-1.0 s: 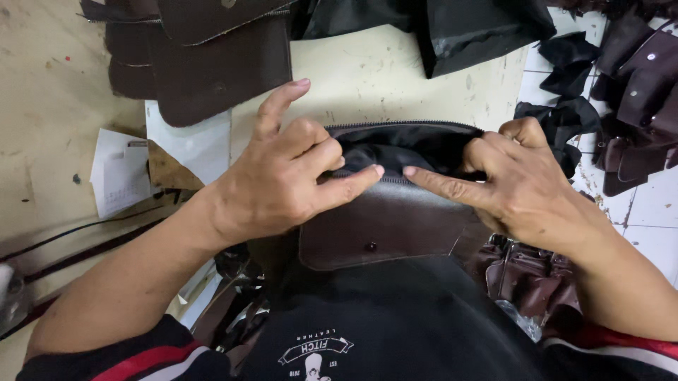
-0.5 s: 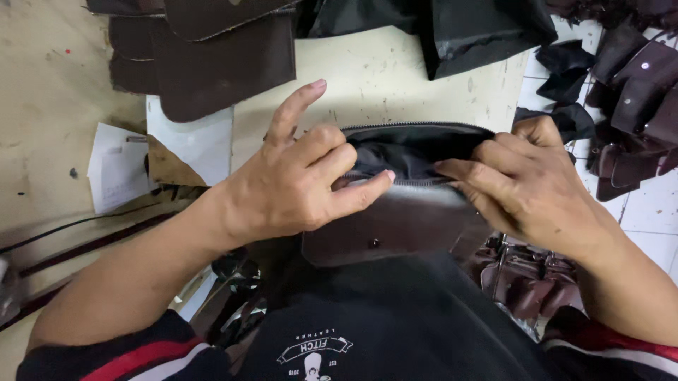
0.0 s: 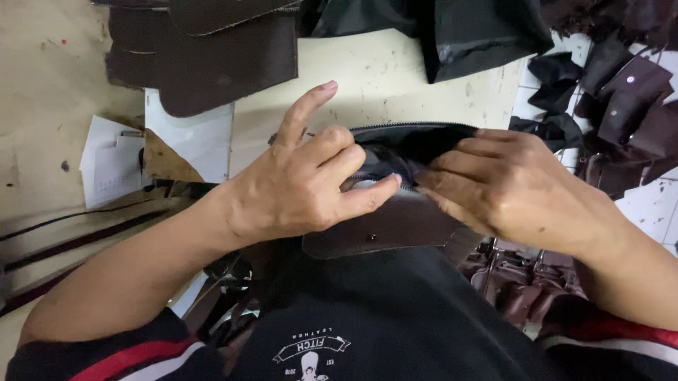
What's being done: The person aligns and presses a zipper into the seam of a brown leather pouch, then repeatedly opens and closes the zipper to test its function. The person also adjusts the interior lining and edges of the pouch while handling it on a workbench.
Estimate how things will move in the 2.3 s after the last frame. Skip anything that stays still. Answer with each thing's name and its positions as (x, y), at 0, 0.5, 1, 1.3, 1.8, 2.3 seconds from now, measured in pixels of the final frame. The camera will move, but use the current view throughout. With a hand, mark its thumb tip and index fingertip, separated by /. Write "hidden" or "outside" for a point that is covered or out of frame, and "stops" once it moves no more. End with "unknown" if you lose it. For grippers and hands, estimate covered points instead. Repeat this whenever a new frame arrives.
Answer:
left hand: (381, 163)/(401, 176) (352, 139)/(376, 163) (366, 163)/(385, 163) (362, 169)/(392, 172) (365, 165)/(392, 173) (368, 155)/(387, 168)
right hand: (423, 197)/(421, 180) (441, 198)/(438, 160) (441, 178)/(445, 161) (445, 178)/(450, 169) (443, 178)/(455, 176) (455, 188)/(435, 167)

